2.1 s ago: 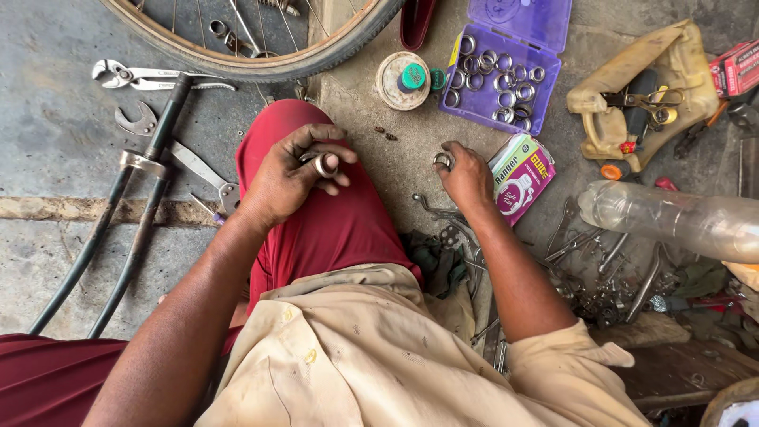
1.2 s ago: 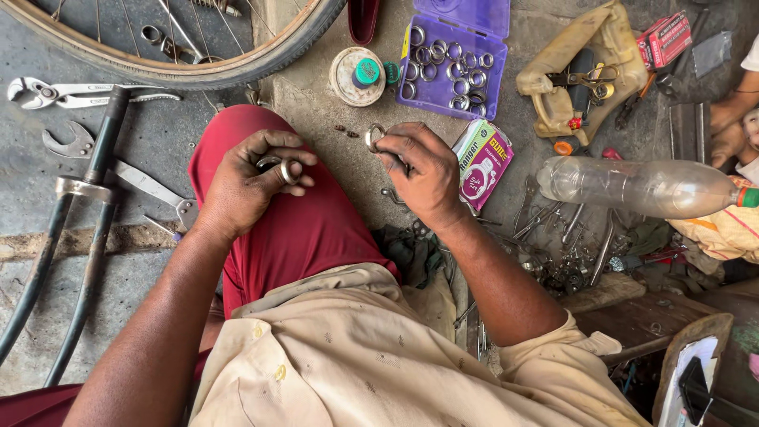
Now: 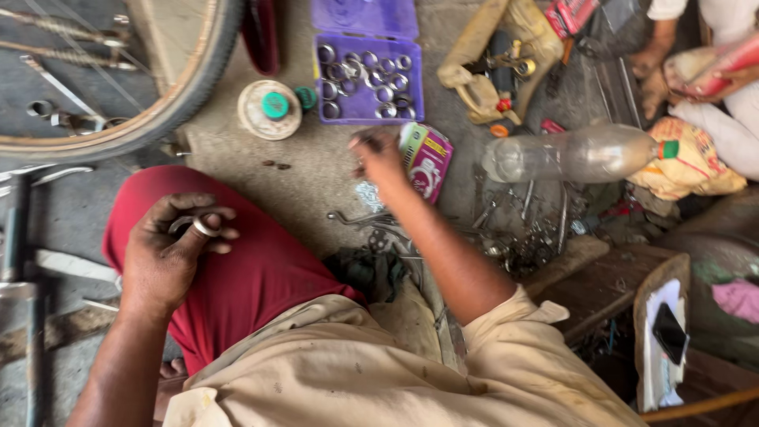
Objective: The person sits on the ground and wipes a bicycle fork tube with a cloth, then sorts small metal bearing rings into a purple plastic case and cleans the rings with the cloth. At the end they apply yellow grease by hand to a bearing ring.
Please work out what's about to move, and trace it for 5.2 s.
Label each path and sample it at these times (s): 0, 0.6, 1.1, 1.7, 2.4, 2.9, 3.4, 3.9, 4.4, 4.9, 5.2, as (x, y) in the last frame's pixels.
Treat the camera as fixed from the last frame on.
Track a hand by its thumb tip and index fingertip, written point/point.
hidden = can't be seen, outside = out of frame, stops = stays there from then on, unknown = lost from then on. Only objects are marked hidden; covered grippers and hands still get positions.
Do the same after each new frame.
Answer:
silver bearing ring: (359, 142) (324, 175) (337, 164) stops
silver bearing cup ring: (206, 225) (271, 205) (308, 193) (302, 192) (304, 190) stops
silver bearing ring: (181, 224) (275, 193) (329, 175) stops
silver bearing ring: hidden hidden hidden hidden (374, 84) (392, 64) hidden hidden hidden hidden hidden
silver bearing ring: hidden hidden (386, 21) (386, 21) (386, 21) (386, 21) (371, 16) (379, 14) (386, 16) hidden hidden
left hand: (212, 216)/(212, 201) (298, 192)/(301, 187) (308, 194)/(311, 185) (304, 189)/(306, 181) (305, 188)/(308, 178) stops
right hand: (352, 142)/(355, 140) (333, 186)/(320, 170) (390, 116)/(388, 100) (398, 83)/(402, 75) (375, 92)/(384, 75) (394, 66)/(394, 71) (364, 78)/(366, 60) (384, 65)/(379, 70) (383, 73)/(381, 58) (342, 93)/(342, 73) (362, 90)/(367, 74)

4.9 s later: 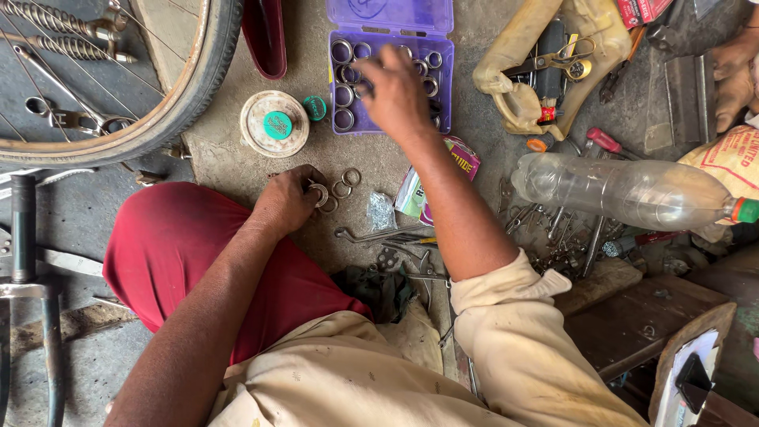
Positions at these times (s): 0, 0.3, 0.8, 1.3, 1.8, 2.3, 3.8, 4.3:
silver bearing cup ring: (318, 195) (318, 194) (317, 192) (318, 192) (317, 191) (320, 187) (157, 338) (241, 275)
silver bearing ring: hidden hidden (383, 63) (397, 59) (373, 85) hidden hidden hidden
left hand: (318, 192)/(322, 184) (318, 192)/(322, 183) (317, 190)/(322, 183) (318, 190)/(322, 181) (318, 190)/(323, 182) (324, 186)/(328, 178) (151, 321)/(171, 314) (200, 317)/(208, 295)
right hand: (362, 90)/(363, 68) (386, 85)/(392, 68) (395, 72)/(386, 58) (411, 60)/(402, 60) (373, 92)/(372, 74) (371, 80)/(374, 64) (212, 359)/(94, 362) (247, 268)/(247, 250)

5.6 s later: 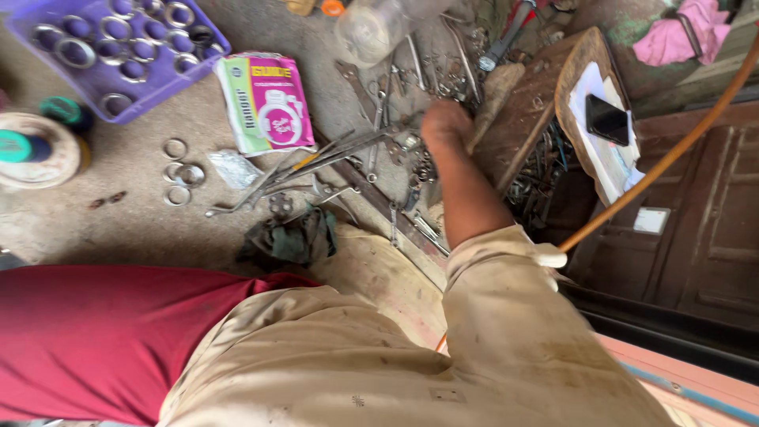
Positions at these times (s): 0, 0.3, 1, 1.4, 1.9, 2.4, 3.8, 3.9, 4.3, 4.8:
dark ball-bearing retainer ring: hidden hidden (284, 68) (88, 162) outside outside outside outside outside hidden
right hand: (435, 114)/(435, 119) (443, 127)/(442, 131) (299, 78)/(295, 53) (98, 163)/(93, 153) outside outside outside outside (245, 192)/(236, 179) (344, 244)/(320, 220)

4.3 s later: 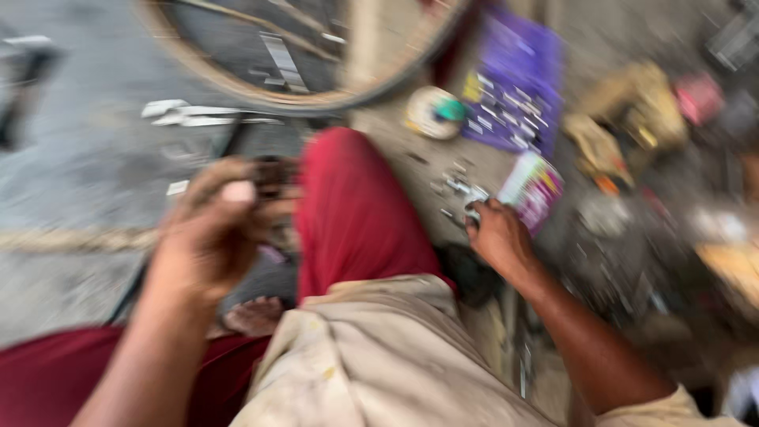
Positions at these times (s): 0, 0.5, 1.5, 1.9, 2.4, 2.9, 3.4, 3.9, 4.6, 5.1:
dark green cloth rag: (457, 270) (457, 270) (259, 208) (271, 190) (257, 178) (282, 178) (275, 192) (304, 205) (283, 208) (267, 181)
dark ball-bearing retainer ring: (270, 178) hidden hidden (240, 201) (251, 203) (262, 205) hidden hidden hidden hidden
left hand: (238, 195)/(244, 171) (226, 177)/(235, 171) (244, 223)/(234, 218) (256, 227)/(236, 208) (262, 226)/(251, 215) (267, 227)/(256, 215) (280, 228)/(253, 200) (273, 211)/(280, 190) (278, 219)/(268, 199) (248, 196)/(251, 179)
right hand: (471, 225)/(474, 214) (468, 315)/(471, 284) (233, 194)/(228, 178) (265, 136)/(252, 135) (266, 196)/(258, 177) (304, 164)/(270, 153) (270, 199)/(263, 172) (289, 171)/(286, 157) (266, 187)/(264, 169) (269, 183)/(261, 162)

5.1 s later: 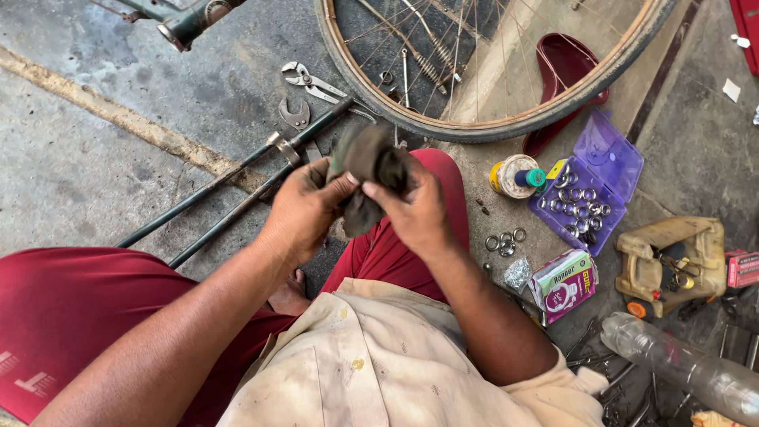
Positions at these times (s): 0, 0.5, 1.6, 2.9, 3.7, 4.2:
dark green cloth rag: (368, 172) (383, 162) (360, 162) (378, 163) (368, 174) (373, 182)
left hand: (354, 178)/(359, 165) (361, 181)/(352, 179) (357, 191)/(355, 171) (351, 163)/(344, 170) (348, 171)/(363, 175) (346, 176)/(361, 182)
right hand: (381, 175)/(377, 155) (434, 140)/(395, 133) (383, 152)/(373, 144) (402, 161)/(399, 126) (369, 186)/(371, 135) (390, 153)/(371, 139)

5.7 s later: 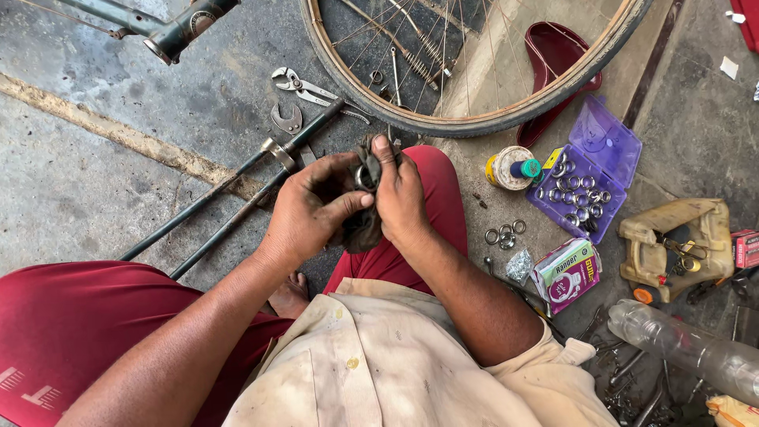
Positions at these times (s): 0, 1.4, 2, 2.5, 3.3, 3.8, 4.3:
dark green cloth rag: (362, 199) (346, 179) (363, 247) (351, 120) (364, 171) (304, 165) (339, 209)
dark ball-bearing retainer ring: (366, 178) hidden hidden hidden (306, 150) hidden hidden
left hand: (366, 200)/(356, 165) (336, 177)/(348, 168) (356, 214)/(347, 191) (310, 156)/(328, 167) (305, 163)/(300, 138) (290, 137)/(298, 149) (315, 166)/(302, 140)
right hand: (384, 140)/(365, 158) (366, 197)/(356, 172) (362, 191)/(360, 186) (354, 224)/(356, 204) (414, 133)/(407, 119) (304, 174)/(308, 156) (331, 144)/(332, 130)

